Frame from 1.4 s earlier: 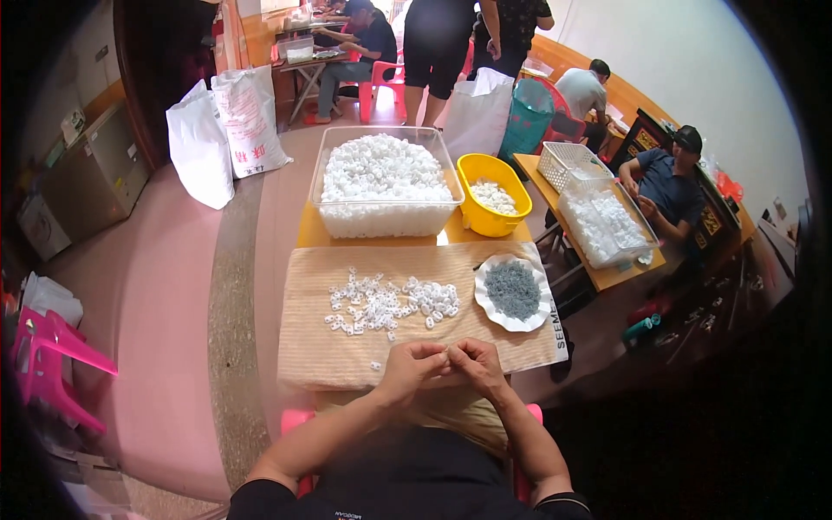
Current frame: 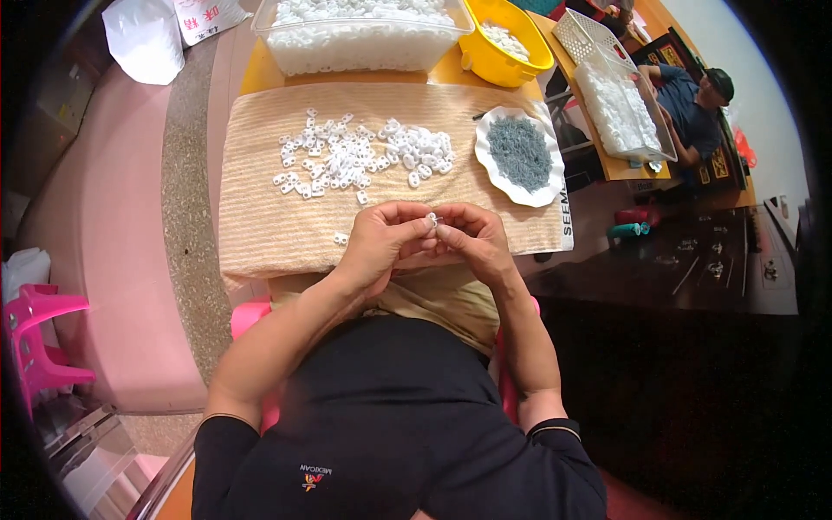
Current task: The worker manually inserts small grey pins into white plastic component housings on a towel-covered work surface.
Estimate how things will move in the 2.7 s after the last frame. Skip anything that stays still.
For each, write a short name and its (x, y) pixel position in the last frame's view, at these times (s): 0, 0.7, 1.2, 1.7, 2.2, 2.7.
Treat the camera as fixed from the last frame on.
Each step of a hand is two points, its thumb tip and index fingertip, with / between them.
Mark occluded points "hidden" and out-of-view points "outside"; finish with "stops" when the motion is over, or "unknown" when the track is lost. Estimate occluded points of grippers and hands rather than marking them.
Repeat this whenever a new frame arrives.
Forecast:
small white plastic housing: (432, 221) (415, 178) hidden hidden hidden hidden
left hand: (427, 220)/(429, 213) (388, 184)/(389, 177) stops
right hand: (442, 228)/(432, 213) (421, 188)/(424, 184) (418, 185)/(419, 178) (413, 193)/(414, 185) (440, 197)/(429, 189) (429, 198)/(413, 182)

